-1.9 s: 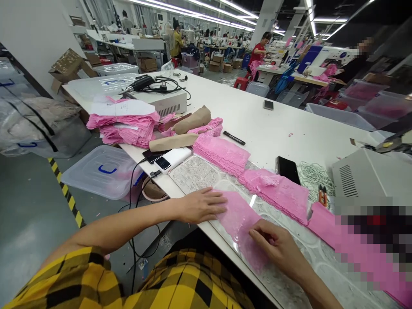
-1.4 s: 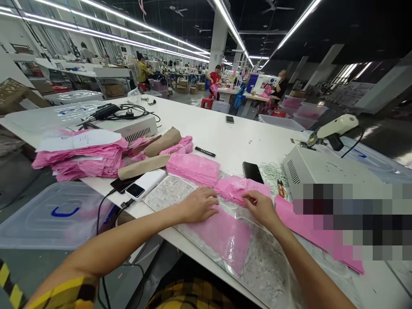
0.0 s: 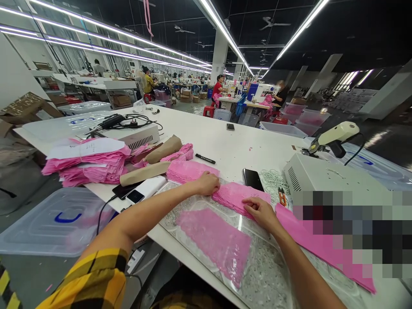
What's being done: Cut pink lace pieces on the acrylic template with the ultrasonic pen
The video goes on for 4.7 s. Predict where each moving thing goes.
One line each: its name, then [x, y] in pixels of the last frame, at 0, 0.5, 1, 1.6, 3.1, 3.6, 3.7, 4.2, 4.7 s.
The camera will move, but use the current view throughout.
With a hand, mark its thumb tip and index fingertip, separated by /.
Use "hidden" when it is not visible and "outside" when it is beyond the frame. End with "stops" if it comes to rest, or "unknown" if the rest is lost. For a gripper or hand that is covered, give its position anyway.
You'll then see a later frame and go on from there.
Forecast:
pink lace piece: hidden [244, 197] [244, 197] [255, 186] [301, 272] [307, 286] [312, 290] [315, 299] [315, 303]
left hand: [220, 191]/[222, 185] [221, 186]/[221, 188] [224, 190]/[223, 183] [272, 207]/[252, 198] [263, 232]/[267, 226] [261, 226]/[268, 223] [258, 223]/[267, 221] [278, 264]/[288, 263] [271, 295]/[278, 291]
right hand: [245, 205]/[242, 203] [231, 195]/[232, 188] [229, 184]/[229, 187] [267, 172]/[268, 175] outside outside outside outside outside

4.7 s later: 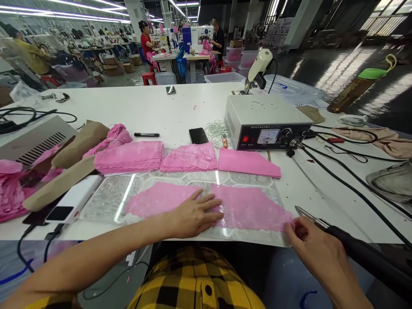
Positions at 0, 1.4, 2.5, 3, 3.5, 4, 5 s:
pink lace piece: [164, 200] [171, 206] [166, 198] stops
pink lace piece: [250, 208] [244, 209] [237, 210] [237, 210] hidden hidden hidden
plain pink fabric piece: hidden hidden [243, 163] [242, 164] [237, 211] stops
plain pink fabric piece: [248, 163] [248, 163] [242, 161] [240, 163] [233, 210] stops
left hand: [216, 223]/[223, 217] [175, 213]/[183, 194] [228, 166]/[227, 159] [218, 168]/[217, 172] [205, 221]/[203, 227] [207, 221]/[203, 227] [210, 223]/[208, 225]
right hand: [285, 223]/[291, 232] [210, 217]/[202, 201] [242, 166]/[240, 164] [254, 176]/[251, 174] [256, 230]/[242, 222] [256, 234]/[242, 222] [258, 228]/[246, 220]

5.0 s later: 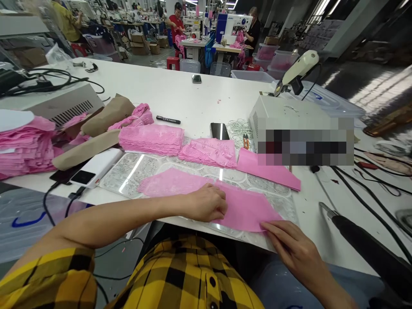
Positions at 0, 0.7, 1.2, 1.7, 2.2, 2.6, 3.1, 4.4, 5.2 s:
plain pink fabric piece: [246, 209] [250, 204] [248, 204] [191, 210] [189, 198] [186, 197] [182, 194] [181, 193] [178, 192]
left hand: [222, 218]/[220, 219] [252, 226]/[250, 229] [253, 222]/[252, 225] [204, 175]/[203, 186] [184, 183]/[181, 189] [176, 182]/[184, 184] [170, 179]/[180, 184] [167, 179]/[176, 172] [160, 181]/[171, 171]
right hand: [271, 233]/[260, 223] [270, 232]/[261, 223] [278, 222]/[268, 212] [191, 190]/[180, 186] [215, 187]/[216, 185] [212, 184]/[213, 187] [210, 183]/[210, 185] [205, 207]/[205, 213] [203, 208]/[198, 207]

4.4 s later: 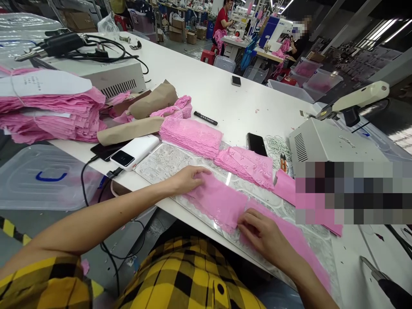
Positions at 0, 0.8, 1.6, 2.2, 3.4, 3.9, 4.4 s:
plain pink fabric piece: [218, 200] [217, 198] [216, 194] [218, 196] [230, 198] stops
left hand: [203, 180]/[210, 174] [196, 181]/[206, 172] [222, 215]/[232, 204] [227, 234]/[241, 215] [255, 233]/[264, 216] [258, 233]/[268, 219] [264, 239]/[271, 217]
right hand: [241, 223]/[238, 229] [240, 224]/[232, 220] [247, 225]/[239, 220] [264, 234]/[256, 227] [313, 262]/[313, 246] [317, 272]/[315, 253] [314, 264]/[312, 243]

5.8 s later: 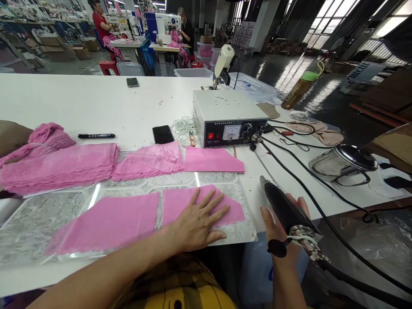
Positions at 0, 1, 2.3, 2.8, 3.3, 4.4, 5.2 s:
black ultrasonic cutting pen: [288, 215] [324, 240] hidden hidden [190, 251] [159, 258] [152, 256]
left hand: [226, 238]/[229, 207] [228, 239]/[230, 207] [182, 217]/[197, 207] [153, 243]/[172, 232] [152, 245]/[170, 240] [151, 242]/[168, 236] [133, 270]/[147, 239]
right hand: [265, 209]/[300, 197] [346, 236]/[327, 225] unknown

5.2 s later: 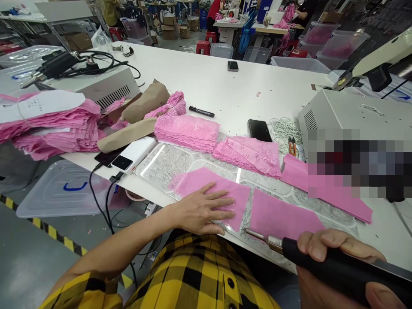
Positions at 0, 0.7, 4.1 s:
black ultrasonic cutting pen: [332, 267] [321, 260] hidden
right hand: [369, 286]/[341, 251] [349, 270]/[328, 244] unknown

